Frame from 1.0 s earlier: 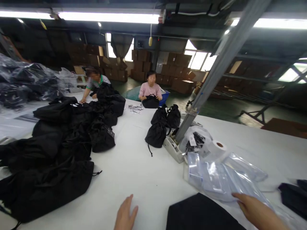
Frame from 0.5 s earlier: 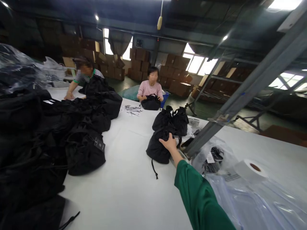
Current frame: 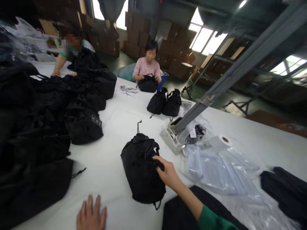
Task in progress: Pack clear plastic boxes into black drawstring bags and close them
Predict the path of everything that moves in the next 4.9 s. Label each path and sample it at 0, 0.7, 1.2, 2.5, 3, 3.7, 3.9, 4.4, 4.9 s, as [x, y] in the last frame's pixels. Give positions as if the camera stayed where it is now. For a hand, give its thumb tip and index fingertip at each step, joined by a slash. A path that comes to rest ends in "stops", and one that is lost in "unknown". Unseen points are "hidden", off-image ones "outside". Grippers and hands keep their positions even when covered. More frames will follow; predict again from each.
black drawstring bag: [143, 169] outside [139, 223] outside outside outside outside outside outside
left hand: [105, 208]/[102, 196] outside/[125, 220] [119, 211]/[123, 207] outside outside outside [134, 215]/[126, 221] [130, 217]/[124, 216] outside
right hand: [159, 166]/[154, 158] [185, 139]/[183, 128] [173, 144]/[174, 140] outside outside outside outside unknown

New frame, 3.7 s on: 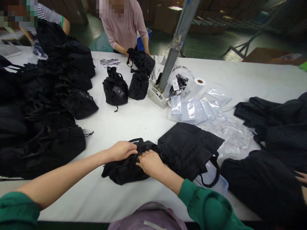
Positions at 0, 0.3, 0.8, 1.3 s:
black drawstring bag: [130, 164] [132, 169] [133, 174] [132, 175]
clear plastic box: hidden [130, 166] [133, 172] [126, 174]
left hand: [137, 151]/[132, 153] [129, 135]/[126, 141] [127, 138]/[124, 140] [120, 190]/[120, 190]
right hand: [138, 162]/[141, 160] [136, 188]/[135, 185] [140, 226]/[140, 203] [130, 175]/[129, 165]

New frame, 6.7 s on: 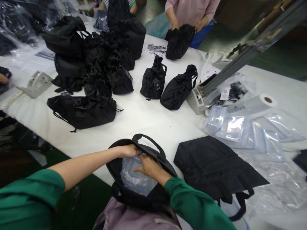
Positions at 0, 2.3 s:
black drawstring bag: [141, 176] [134, 187]
left hand: [138, 152]/[140, 154] [130, 195]/[137, 196]
right hand: [136, 171]/[139, 158] [145, 177]/[144, 176]

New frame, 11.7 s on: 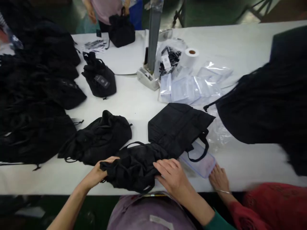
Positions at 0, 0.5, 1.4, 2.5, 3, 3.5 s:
black drawstring bag: [137, 167] [128, 175] [131, 177] [129, 182] [131, 181] [134, 183]
left hand: [115, 165]/[116, 160] [116, 172]/[120, 158] [129, 154]/[125, 159] [124, 151]/[124, 148] [126, 152]/[125, 151] [124, 154]/[123, 153]
right hand: [156, 174]/[153, 165] [134, 198]/[137, 186] [132, 197]/[133, 199] unknown

